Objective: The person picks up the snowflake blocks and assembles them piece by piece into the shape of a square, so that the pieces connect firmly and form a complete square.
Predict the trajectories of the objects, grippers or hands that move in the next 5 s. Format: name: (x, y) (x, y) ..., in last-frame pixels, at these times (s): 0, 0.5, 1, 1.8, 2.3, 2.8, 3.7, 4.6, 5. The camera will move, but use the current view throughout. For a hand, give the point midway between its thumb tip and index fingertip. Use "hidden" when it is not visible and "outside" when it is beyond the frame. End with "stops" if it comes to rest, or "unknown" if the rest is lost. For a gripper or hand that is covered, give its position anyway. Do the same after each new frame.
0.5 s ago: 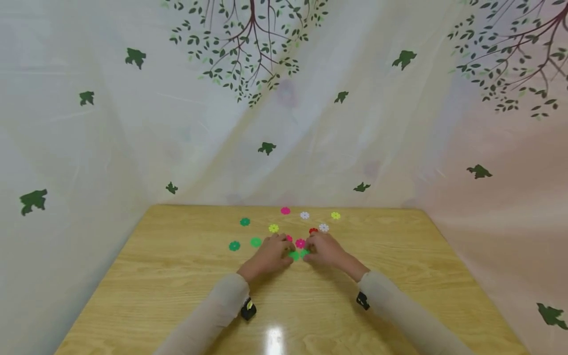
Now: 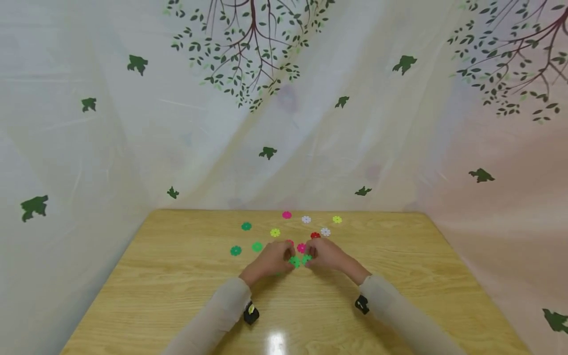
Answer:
light green snowflake block: (296, 261) (293, 260) (289, 243) (289, 236) (290, 235) (292, 234) (291, 232) (278, 233) (276, 233)
light green snowflake block: (306, 258) (307, 258) (301, 240) (298, 233) (298, 232) (299, 230) (298, 229) (286, 232) (284, 232)
left hand: (295, 262) (293, 256) (288, 240) (288, 233) (288, 230) (290, 229) (289, 227) (279, 231) (278, 232)
right hand: (306, 261) (306, 257) (300, 240) (297, 235) (298, 232) (298, 231) (296, 230) (303, 243) (302, 248)

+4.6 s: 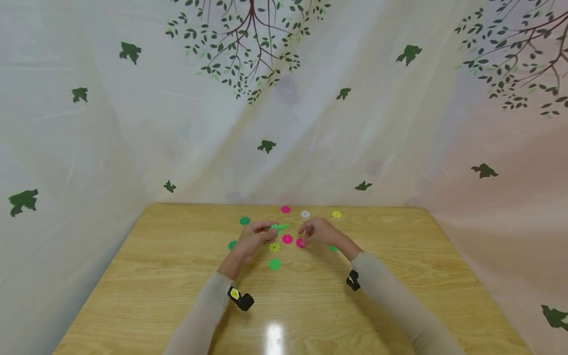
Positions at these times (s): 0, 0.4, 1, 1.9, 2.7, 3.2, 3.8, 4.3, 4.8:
pink snowflake block: (301, 243) (300, 243) (299, 236) (294, 227) stops
right hand: (302, 239) (301, 244) (300, 234) (295, 222) stops

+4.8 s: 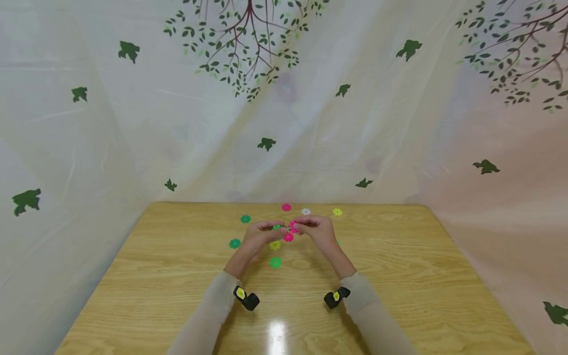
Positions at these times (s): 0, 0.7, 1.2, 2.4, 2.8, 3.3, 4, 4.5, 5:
light green snowflake block: (276, 229) (267, 234) (262, 227) stops
light green snowflake block: (285, 229) hidden hidden (270, 227) (272, 227) (273, 225) hidden hidden hidden
pink snowflake block: (293, 227) (282, 226) (279, 225) (279, 227) (281, 227) stops
pink snowflake block: (288, 238) (288, 238) (288, 236) (299, 236) (300, 228) (295, 222) stops
right hand: (296, 222) (289, 222) (288, 237) (298, 235) (299, 227) (296, 221) (293, 222) stops

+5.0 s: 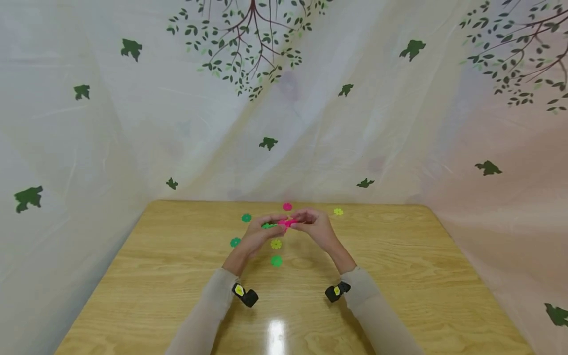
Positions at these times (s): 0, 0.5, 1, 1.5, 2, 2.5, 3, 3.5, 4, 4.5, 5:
light green snowflake block: (265, 226) (262, 228) (257, 229) (253, 230) (253, 228) (253, 227) (257, 226) (259, 222) (262, 220) stops
pink snowflake block: (285, 224) (281, 231) (272, 227) (268, 228) (268, 226) (268, 225) (272, 224) (275, 221) (278, 217) stops
pink snowflake block: (293, 222) (289, 225) (283, 227) (280, 227) (278, 228) (279, 226) (281, 225) (284, 220) (287, 216) stops
light green snowflake block: (276, 261) (276, 261) (276, 261) (276, 261) (279, 262) (290, 249) (295, 222) (294, 217) stops
left hand: (286, 222) (284, 224) (277, 226) (273, 226) (274, 225) (273, 223) (277, 223) (280, 219) (282, 216) stops
right hand: (292, 222) (288, 226) (287, 232) (279, 255) (280, 262) (290, 245) (298, 218) (296, 214) (297, 210) stops

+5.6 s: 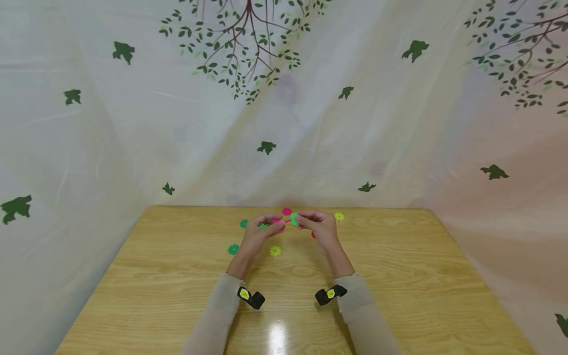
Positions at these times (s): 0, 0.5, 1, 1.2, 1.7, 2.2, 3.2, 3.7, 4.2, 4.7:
light green snowflake block: (262, 227) (261, 227) (261, 226) (261, 227) (265, 236) (269, 245) stops
pink snowflake block: (287, 221) (286, 222) (285, 221) (285, 221) (291, 220) (287, 223) (275, 222) stops
light green snowflake block: (295, 219) (293, 221) (292, 220) (293, 220) (298, 218) (292, 218) (278, 214) stops
right hand: (299, 215) (298, 217) (297, 215) (296, 216) (301, 213) (293, 214) (293, 213) (314, 227) (315, 232) (316, 233)

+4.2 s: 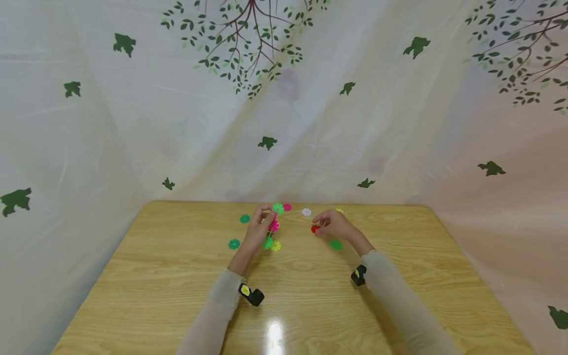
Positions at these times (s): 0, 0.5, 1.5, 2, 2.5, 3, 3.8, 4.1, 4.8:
red snowflake block: (316, 229) (316, 229) (311, 231) (300, 217) (297, 210) stops
right hand: (315, 227) (315, 229) (310, 231) (301, 217) (299, 211) (296, 211) (295, 214) stops

